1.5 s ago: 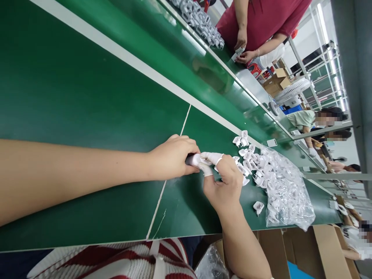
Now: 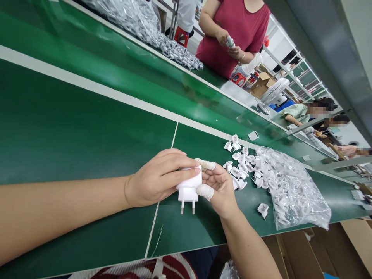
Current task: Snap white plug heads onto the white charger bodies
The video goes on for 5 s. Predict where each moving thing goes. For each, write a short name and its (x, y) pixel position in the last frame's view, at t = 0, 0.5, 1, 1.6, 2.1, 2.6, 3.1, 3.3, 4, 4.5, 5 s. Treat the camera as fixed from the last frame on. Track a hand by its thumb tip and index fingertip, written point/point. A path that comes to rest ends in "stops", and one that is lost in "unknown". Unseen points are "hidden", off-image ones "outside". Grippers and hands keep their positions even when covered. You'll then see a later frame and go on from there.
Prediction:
white charger body: (189, 177) (161, 115) (152, 88) (116, 76) (116, 76) (116, 76) (116, 76) (116, 76) hidden hidden hidden
white plug head: (188, 196) (164, 110) (152, 82) (119, 70) (119, 70) (119, 70) (119, 70) (119, 70) hidden hidden hidden
white charger body: (253, 136) (253, 136) (253, 136) (253, 136) (238, 131) (200, 163) (194, 165) (192, 167) (179, 167) (177, 167) (173, 167)
white plug head: hidden hidden hidden hidden hidden (220, 159) (205, 162) (205, 159) (188, 166) stops
left hand: (187, 178)/(200, 172) (180, 124)/(172, 119) (191, 100)/(178, 97) (244, 143)/(243, 144) (233, 134)/(231, 125) (195, 168)/(190, 144) (194, 174)/(195, 161) (191, 176)/(197, 164) (192, 173)/(192, 172) stops
right hand: (195, 189)/(197, 162) (223, 162)/(226, 152) (220, 164)/(223, 156) (232, 156)/(229, 148) (224, 166)/(222, 155) (226, 157)/(216, 149) (211, 161)/(209, 151) (210, 162)/(211, 157) (193, 169)/(189, 162) (196, 166)/(191, 161) (196, 165)/(190, 161)

